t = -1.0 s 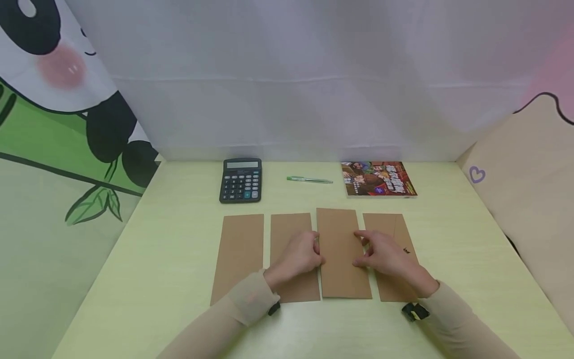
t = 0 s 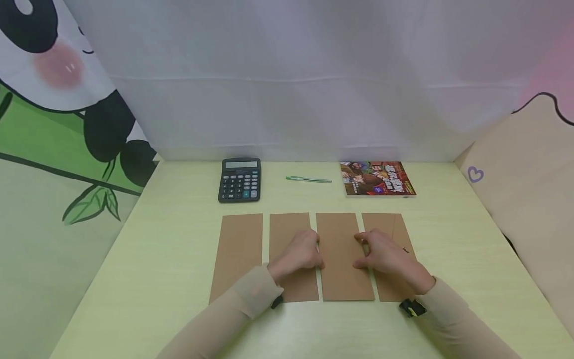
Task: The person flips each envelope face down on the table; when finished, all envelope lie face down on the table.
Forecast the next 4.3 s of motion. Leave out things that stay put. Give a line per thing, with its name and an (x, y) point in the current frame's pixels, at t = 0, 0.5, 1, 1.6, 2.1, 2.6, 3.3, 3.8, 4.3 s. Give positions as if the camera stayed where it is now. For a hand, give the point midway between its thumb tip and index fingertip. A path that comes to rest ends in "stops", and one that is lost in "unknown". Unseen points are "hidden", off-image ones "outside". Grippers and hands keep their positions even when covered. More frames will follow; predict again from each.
left hand: (312, 260) (311, 261) (328, 245) (349, 242) (358, 250) (361, 254) (354, 256) (356, 257) (359, 259)
right hand: (345, 249) (345, 249) (364, 246) (380, 246) (397, 249) (399, 252) (400, 252) (400, 250) (406, 248)

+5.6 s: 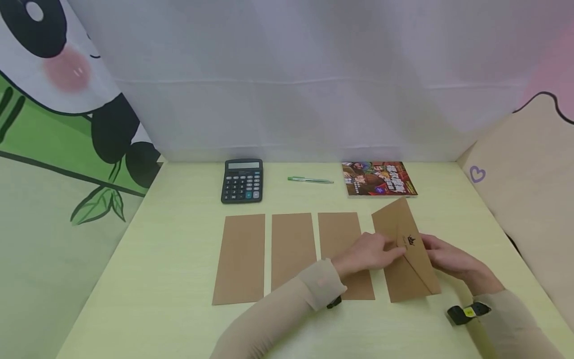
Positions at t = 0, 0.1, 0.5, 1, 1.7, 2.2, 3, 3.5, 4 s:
left hand: (391, 252) (389, 253) (391, 248) (392, 243) (383, 231) (374, 236) (367, 257) (370, 255) (355, 249)

